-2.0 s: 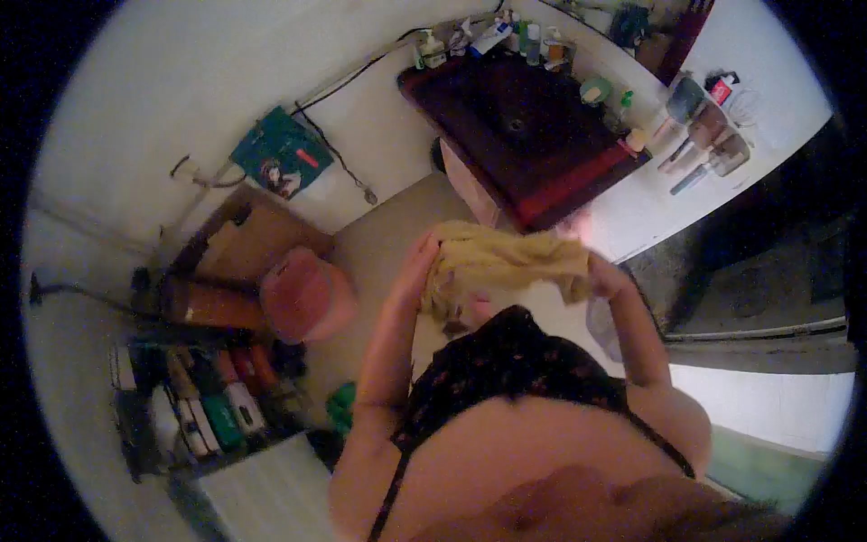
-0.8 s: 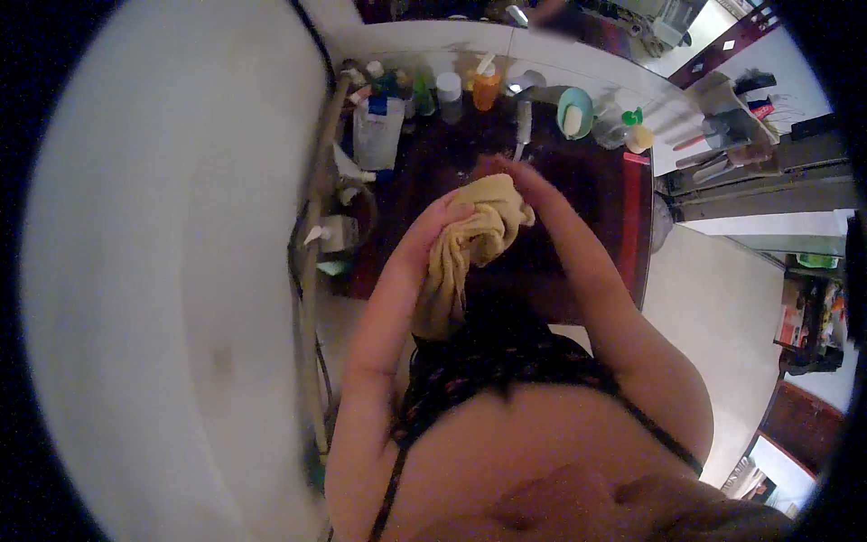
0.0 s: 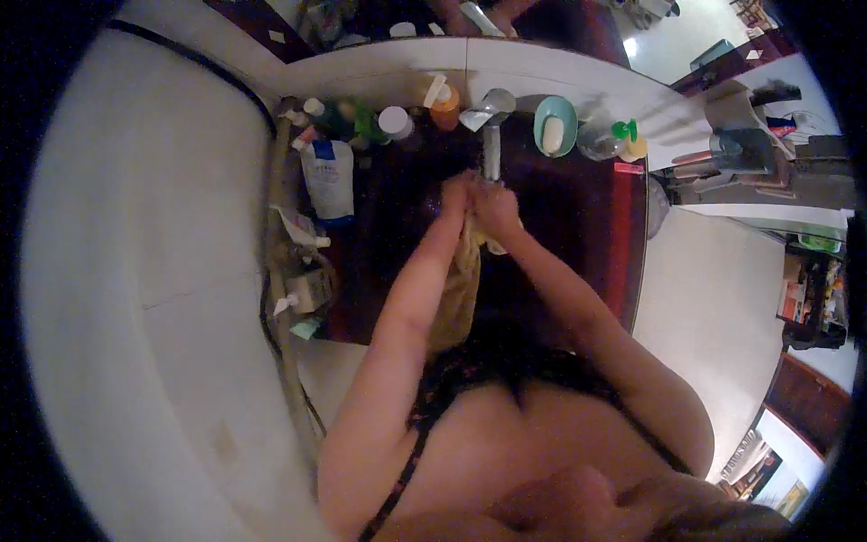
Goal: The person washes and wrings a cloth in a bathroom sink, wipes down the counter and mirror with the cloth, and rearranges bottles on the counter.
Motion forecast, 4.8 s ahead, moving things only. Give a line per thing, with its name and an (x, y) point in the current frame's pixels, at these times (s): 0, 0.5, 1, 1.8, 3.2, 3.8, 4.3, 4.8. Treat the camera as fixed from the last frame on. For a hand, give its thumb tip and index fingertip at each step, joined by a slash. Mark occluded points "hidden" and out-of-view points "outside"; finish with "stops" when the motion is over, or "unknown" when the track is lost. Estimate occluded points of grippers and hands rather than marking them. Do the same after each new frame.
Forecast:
yellow cloth: (465, 264) (460, 256) (469, 234) (461, 265) (472, 256) (466, 243) (471, 227) (481, 246)
left hand: (475, 173)/(479, 181) (474, 207)/(461, 176) (475, 200)/(477, 186) (465, 184)/(472, 184) (478, 185)/(494, 186) (485, 167)/(498, 179) (472, 200)/(467, 184) (479, 178)/(490, 185)
right hand: (475, 183)/(480, 187) (482, 174)/(472, 182) (493, 191)/(492, 169) (474, 206)/(478, 197) (473, 208)/(480, 194) (505, 203)/(522, 171) (505, 190)/(507, 172) (480, 193)/(490, 196)

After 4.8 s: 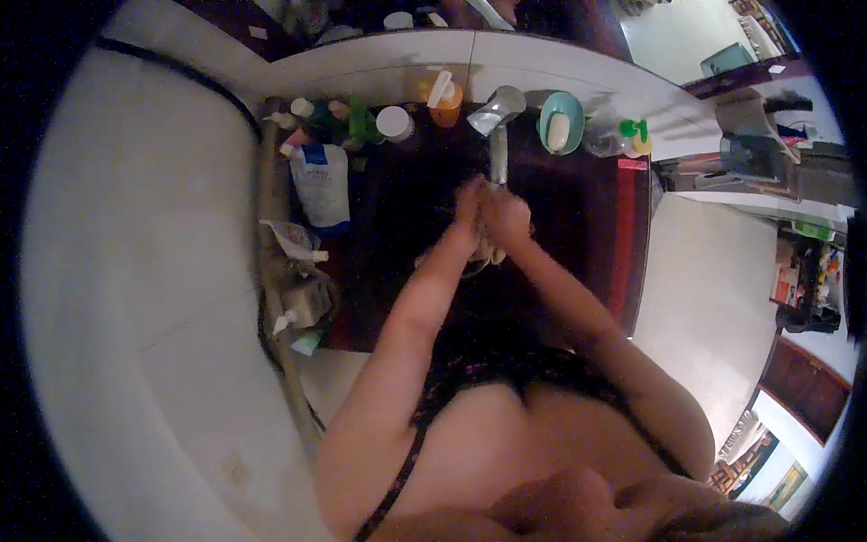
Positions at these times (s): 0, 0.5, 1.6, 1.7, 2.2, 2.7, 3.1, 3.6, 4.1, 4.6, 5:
yellow cloth: (484, 248) (480, 223) (495, 233) (488, 231) (492, 218) (497, 239) (498, 223) (482, 220) (500, 235) (483, 222) (495, 226)
left hand: (479, 177)/(490, 184) (471, 166)/(492, 183) (482, 175)/(489, 187) (479, 171)/(485, 189) (482, 204)/(482, 185) (487, 182)/(492, 188) (482, 180)/(489, 182) (446, 179)/(463, 185) (480, 184)/(491, 190) (474, 170)/(493, 186) (472, 198)/(481, 198)
right hand: (482, 194)/(492, 196) (482, 206)/(494, 185) (503, 181)/(510, 174) (499, 185)/(506, 172) (500, 178)/(503, 165) (473, 199)/(487, 185) (505, 178)/(509, 182) (482, 190)/(473, 174) (481, 186)/(488, 185) (478, 211)/(483, 180) (498, 196)/(494, 187)

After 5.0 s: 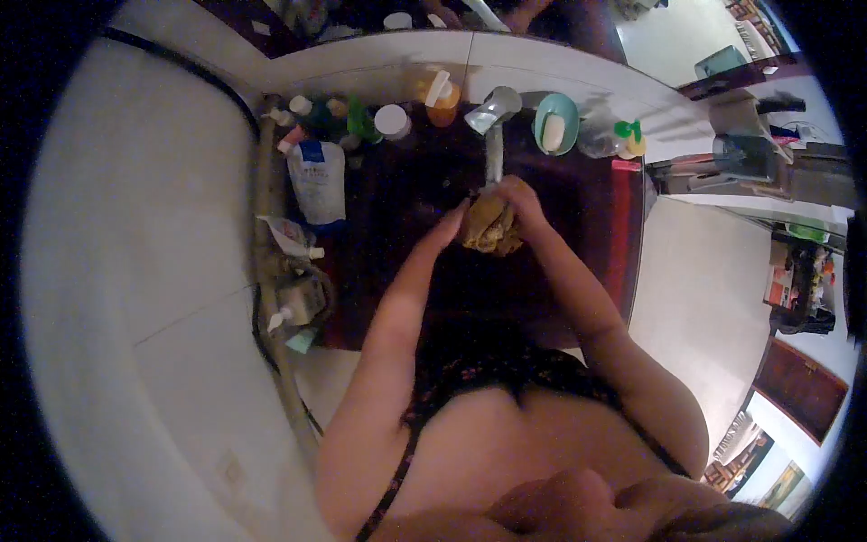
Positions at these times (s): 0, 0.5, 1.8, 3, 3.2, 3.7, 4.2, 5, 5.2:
yellow cloth: (490, 225) (485, 240) (478, 235) (526, 237) (512, 221) (487, 250) (496, 275) (571, 307) (579, 320)
left hand: (468, 198)/(477, 198) (470, 186)/(477, 192) (465, 181)/(479, 188) (489, 199)/(495, 188) (510, 270)/(522, 222) (444, 216)/(484, 199) (499, 225)/(500, 209) (564, 321)/(564, 294) (575, 368)/(590, 356)
right hand: (493, 195)/(490, 187) (473, 182)/(486, 184) (470, 200)/(477, 194) (566, 250)/(558, 209) (593, 248)/(578, 179) (549, 248)/(508, 235) (493, 325)/(490, 265) (594, 282)/(561, 248) (612, 268)/(567, 252)

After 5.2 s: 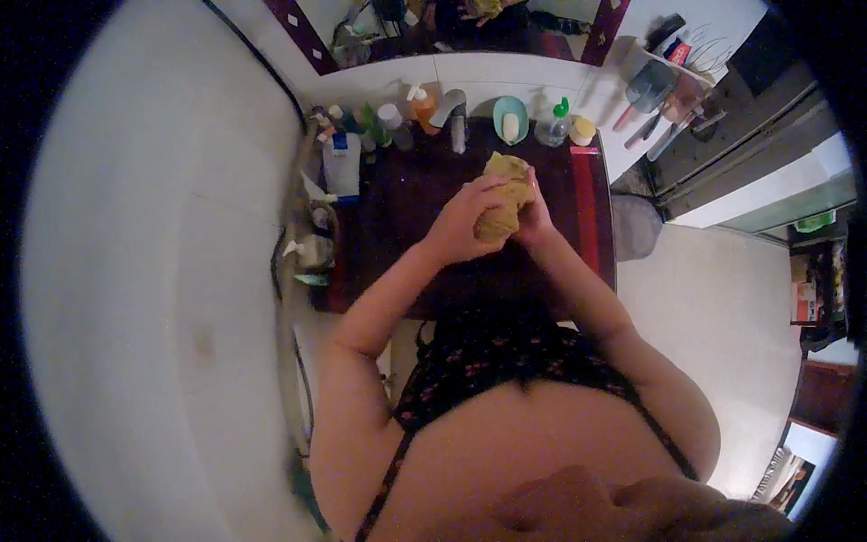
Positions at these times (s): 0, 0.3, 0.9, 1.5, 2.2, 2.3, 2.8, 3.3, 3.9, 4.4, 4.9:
yellow cloth: (503, 198) (472, 155) (432, 203) (483, 193) (590, 220) (618, 240) (630, 280) (641, 280) (621, 280) (606, 259) (568, 264)
left hand: (503, 229)/(498, 196) (419, 147)/(434, 141) (488, 160)/(480, 171) (465, 175)/(476, 191) (575, 195)/(578, 183) (601, 198)/(603, 182) (661, 269)/(669, 247) (634, 226)/(651, 217) (655, 254)/(662, 227) (587, 205)/(586, 198) (596, 153)/(596, 140)
right hand: (529, 166)/(495, 165) (471, 162)/(489, 125) (443, 218)/(431, 208) (497, 174)/(508, 158) (630, 196)/(630, 166) (644, 198)/(648, 169) (679, 276)/(691, 219) (709, 295)/(717, 257) (669, 276)/(672, 241) (658, 218)/(657, 209) (581, 239)/(610, 237)

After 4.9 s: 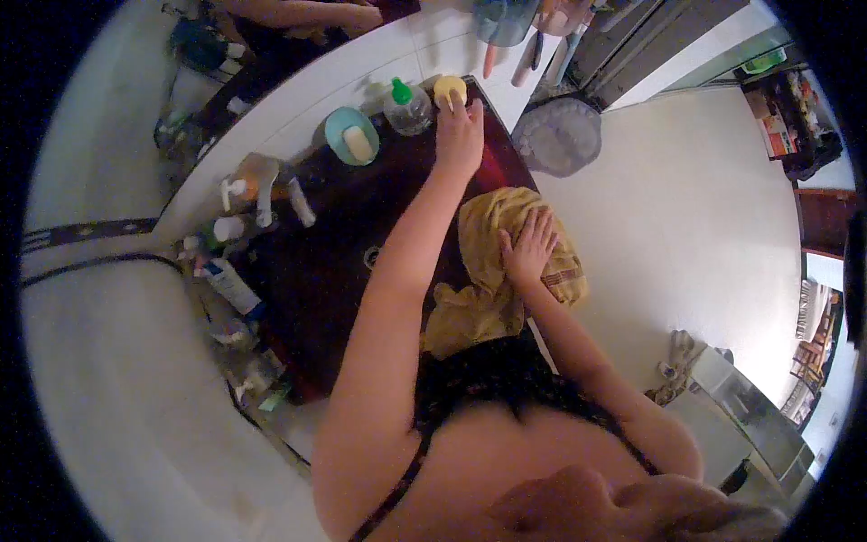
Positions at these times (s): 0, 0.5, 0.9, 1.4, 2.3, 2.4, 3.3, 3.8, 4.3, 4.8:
yellow cloth: (499, 268) (498, 254) (490, 254) (469, 181) (486, 198) (493, 206) (516, 243) (494, 224) (458, 209) (461, 209)
small jar with yellow lid: (450, 91) (450, 88) (463, 138) (423, 187) (430, 161) (448, 129) (448, 87) stops
small flat pink tube: (471, 115) (480, 111) (490, 149) (441, 194) (448, 173) (465, 144) (454, 122) (450, 112) stops
clear bottle with green pump: (406, 108) (406, 108) (406, 108) (406, 108) (406, 108) (406, 108) (406, 108) (400, 113) (369, 222) (377, 202)
left hand: (474, 120)/(467, 103) (475, 112)/(470, 102) (484, 158)/(480, 144) (444, 204)/(438, 192) (451, 180)/(441, 167) (471, 147)/(462, 133) (473, 111)/(464, 109) (402, 109)/(376, 94) (351, 230)/(333, 217) (360, 209)/(338, 200)
right hand: (503, 232)/(537, 211) (502, 219)/(537, 193) (506, 212)/(537, 188) (442, 97)/(465, 72) (456, 182)/(451, 149) (467, 211)/(459, 175) (507, 260)/(503, 220) (443, 195)/(442, 156) (392, 164)/(379, 129) (405, 158)/(391, 123)

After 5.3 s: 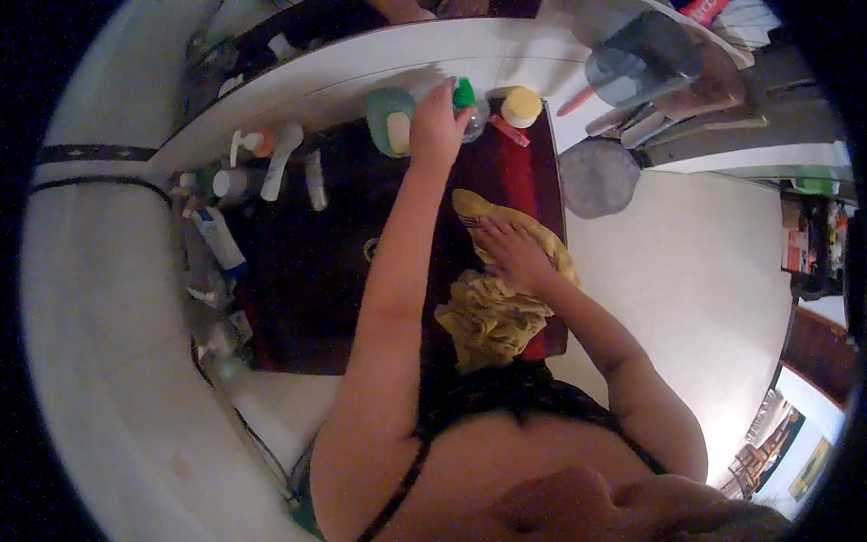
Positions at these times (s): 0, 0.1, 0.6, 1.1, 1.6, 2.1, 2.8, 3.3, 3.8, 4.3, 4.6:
yellow cloth: (501, 285) (504, 283) (484, 254) (473, 257) (417, 247) (426, 251) (371, 212) (387, 263) (404, 266) (408, 264) (388, 269)
orange bottle with white pump: (257, 144) (257, 144) (257, 144) (257, 144) (257, 144) (257, 144) (265, 142) (268, 276) (262, 235) (270, 134) (257, 147)
left hand: (473, 117)/(444, 88) (458, 135)/(410, 104) (424, 140)/(358, 120) (398, 245)/(368, 222) (374, 283)/(359, 265) (371, 283)/(358, 269) (295, 148)/(257, 140) (304, 275)/(269, 258) (296, 230)/(265, 220) (299, 138)/(267, 130) (264, 190)/(227, 191)
right hand: (491, 269)/(479, 230) (488, 264)/(478, 225) (439, 208)/(440, 161) (420, 197)/(403, 168) (371, 193)/(361, 143) (377, 193)/(356, 166) (312, 198)/(302, 168) (325, 215)/(300, 170) (372, 210)/(353, 178) (381, 202)/(366, 184) (322, 214)/(303, 186)

